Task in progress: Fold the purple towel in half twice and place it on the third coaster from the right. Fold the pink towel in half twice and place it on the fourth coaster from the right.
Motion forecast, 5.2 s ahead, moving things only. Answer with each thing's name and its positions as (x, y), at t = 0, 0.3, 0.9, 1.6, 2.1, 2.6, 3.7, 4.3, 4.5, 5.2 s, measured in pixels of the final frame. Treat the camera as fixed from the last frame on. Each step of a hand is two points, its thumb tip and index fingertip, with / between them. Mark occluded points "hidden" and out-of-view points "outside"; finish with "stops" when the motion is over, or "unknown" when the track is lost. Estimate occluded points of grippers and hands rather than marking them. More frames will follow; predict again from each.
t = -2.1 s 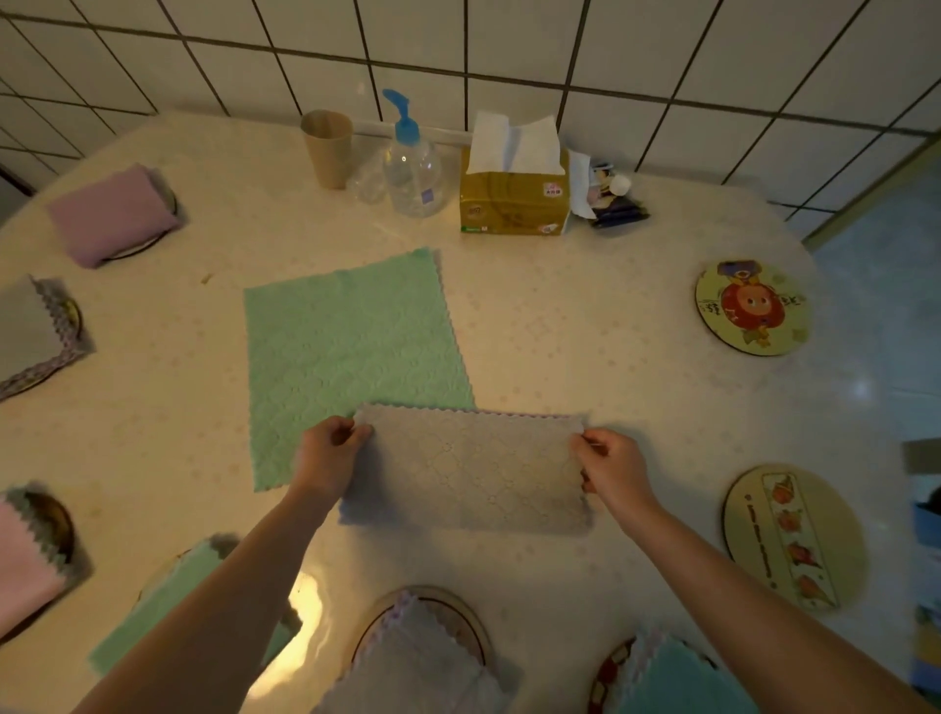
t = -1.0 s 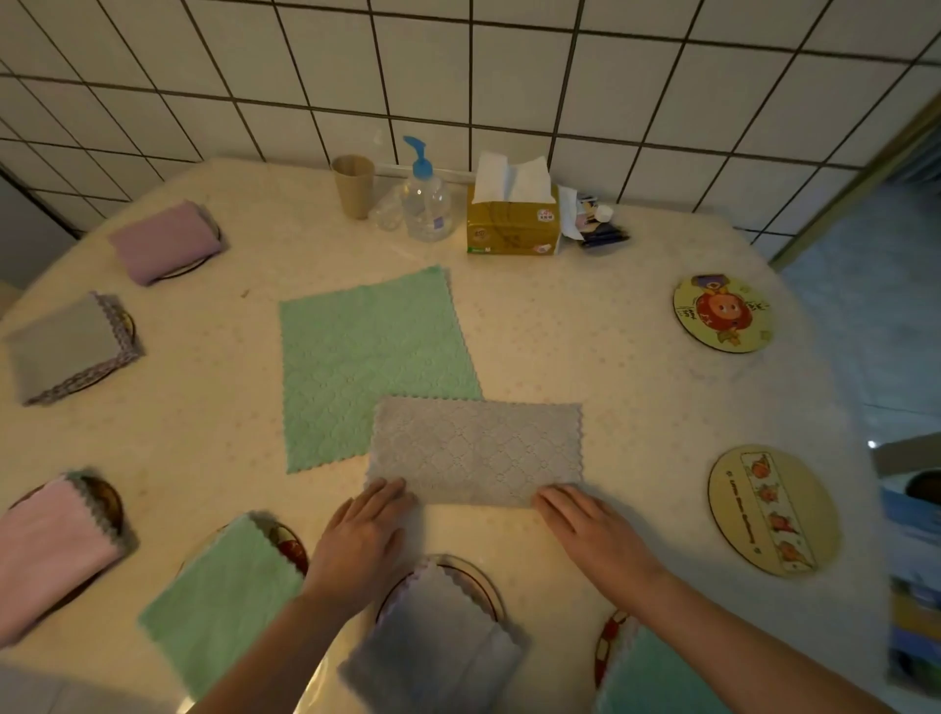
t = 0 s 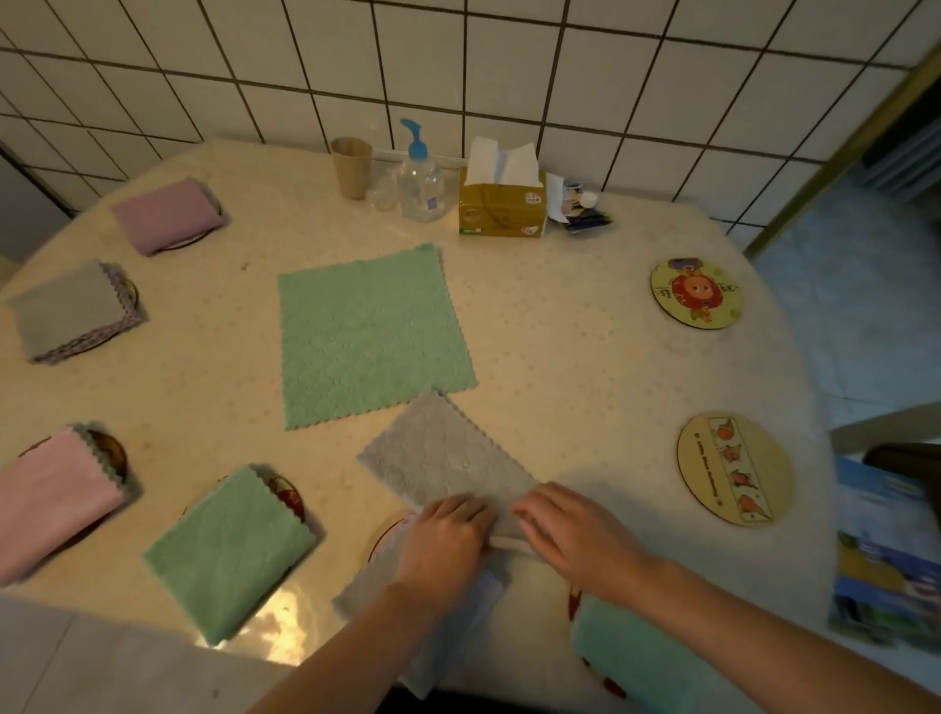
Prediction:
grey towel with purple underside: (463, 471) (466, 480) (427, 458) (423, 457) (438, 457) (426, 459) (747, 469) (751, 462) stops
left hand: (493, 562)/(496, 534) (483, 542)/(490, 503) (398, 475)/(405, 483) (374, 474)/(353, 429) (418, 490)/(412, 440) (377, 468)/(368, 438) (688, 445)/(681, 439) (655, 443)/(654, 436) (603, 441)/(605, 435) (332, 420)/(347, 392)
right hand: (521, 521)/(511, 512) (551, 476)/(486, 472) (467, 436)/(486, 444) (466, 443)/(485, 445) (463, 463)/(503, 450) (464, 450)/(482, 450) (811, 485)/(804, 472) (820, 476)/(818, 457) (768, 447)/(755, 429) (508, 399)/(475, 383)

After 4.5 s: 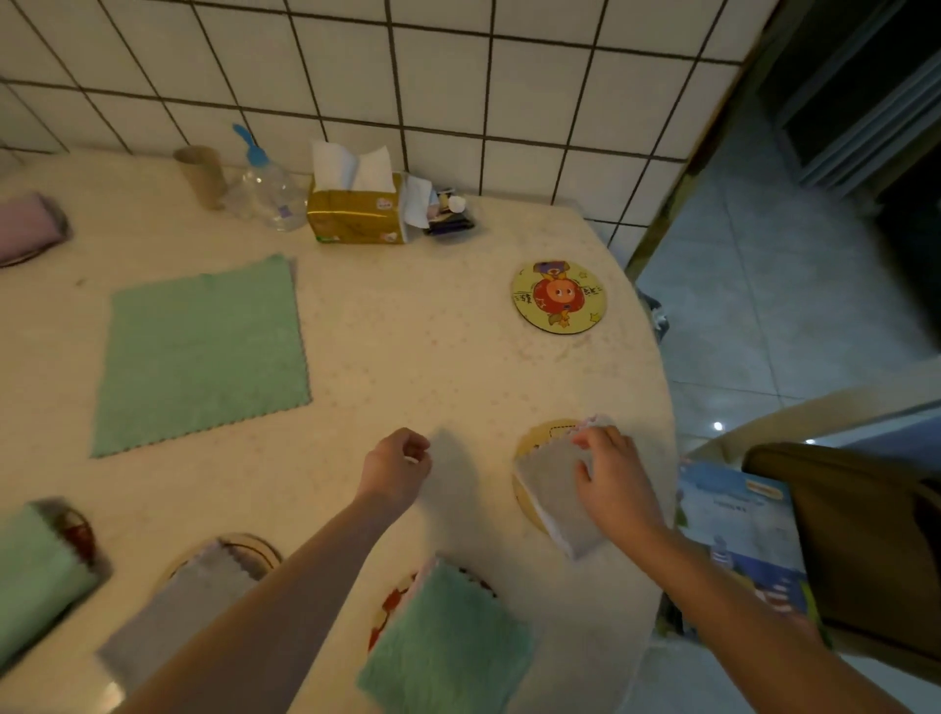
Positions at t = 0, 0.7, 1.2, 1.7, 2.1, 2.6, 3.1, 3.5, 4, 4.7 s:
two-sided pink and green towel: (204, 353) (204, 353) (204, 346) (249, 381) (273, 461) (286, 442) (303, 432) (307, 433) (297, 424) (296, 424)
left hand: (425, 457)/(427, 450) (136, 446)/(164, 414) (120, 456)/(137, 431) (132, 472)/(160, 469) (153, 550)/(166, 535) (165, 449)/(166, 456) (195, 397)/(187, 410) (202, 391)/(200, 407) (259, 516)/(287, 472) (194, 531)/(216, 482)
right hand: (583, 458)/(575, 439) (327, 415)/(297, 399) (298, 397)/(271, 380) (363, 436)/(336, 427) (375, 543)/(360, 538) (372, 424)/(362, 419) (387, 382)/(386, 386) (392, 376)/(397, 383) (367, 501)/(328, 471) (402, 489)/(349, 460)

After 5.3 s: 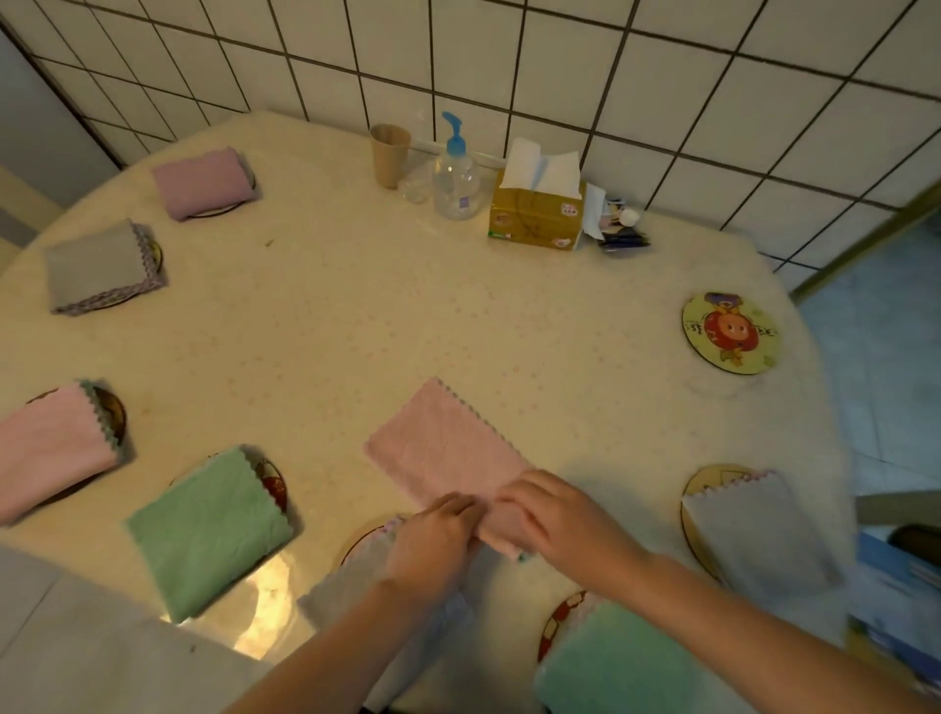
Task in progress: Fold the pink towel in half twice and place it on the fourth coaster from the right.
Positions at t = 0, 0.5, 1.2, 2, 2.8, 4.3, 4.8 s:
two-sided pink and green towel: (456, 459) (438, 446) (426, 446) (429, 444) (733, 494) (744, 333) (749, 332)
left hand: (487, 530)/(491, 510) (422, 467)/(427, 486) (379, 437)/(369, 438) (391, 429)/(380, 441) (671, 471)/(671, 495) (697, 313)/(688, 303) (735, 434)/(732, 425)
right hand: (518, 510)/(492, 495) (504, 447)/(507, 451) (462, 425)/(492, 433) (467, 437)/(475, 439) (761, 475)/(755, 457) (788, 332)/(796, 334) (785, 348)/(784, 353)

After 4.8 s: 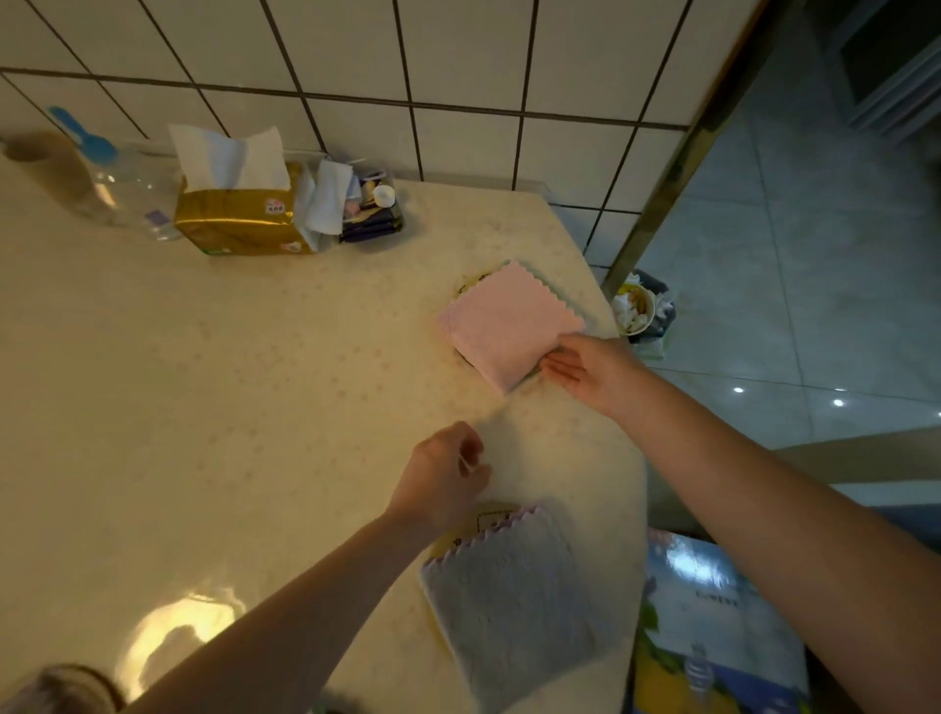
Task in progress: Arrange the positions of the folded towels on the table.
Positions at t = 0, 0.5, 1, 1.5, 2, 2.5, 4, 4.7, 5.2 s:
grey towel with purple underside: (515, 607) (528, 614) (529, 586) (516, 582) stops
left hand: (484, 468)/(480, 457) (518, 560)/(498, 520) (508, 571)/(501, 541) (477, 563)/(454, 554) (376, 592)/(365, 575) outside outside outside outside
right hand: (552, 338)/(554, 343) (517, 326)/(538, 322) (529, 316)/(531, 292) (533, 321)/(559, 298) (538, 377)/(542, 352) outside outside outside outside

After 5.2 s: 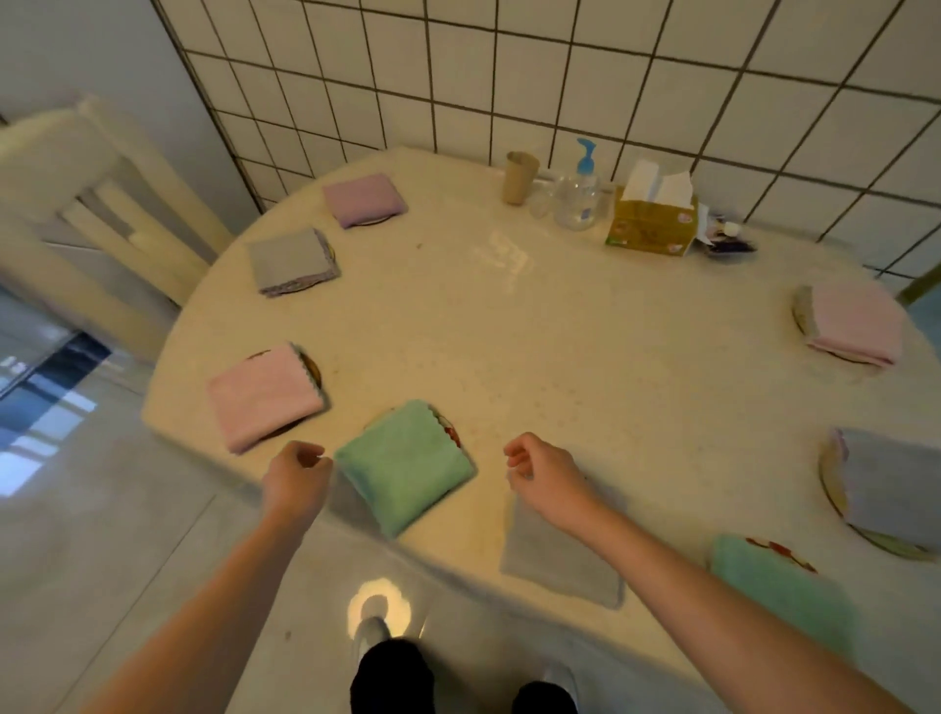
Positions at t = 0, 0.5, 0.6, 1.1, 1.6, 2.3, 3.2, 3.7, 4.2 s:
folded pink towel: (266, 396) (271, 395) (275, 397) (285, 395) (274, 401) (283, 407) stops
left hand: (325, 464)/(322, 456) (235, 416)/(231, 431) (244, 406)/(230, 424) (239, 385)/(246, 377) (226, 387)/(229, 378) (224, 367)/(216, 351) (270, 261)/(259, 272) (272, 248)/(258, 245) (275, 233)/(283, 232)
right hand: (513, 473)/(508, 454) (411, 449)/(439, 435) (401, 443)/(419, 438) (413, 460)/(418, 450) (414, 456)/(421, 446) (429, 418)/(453, 393) (386, 196)/(401, 197) (378, 188)/(395, 196) (366, 178)/(364, 172)

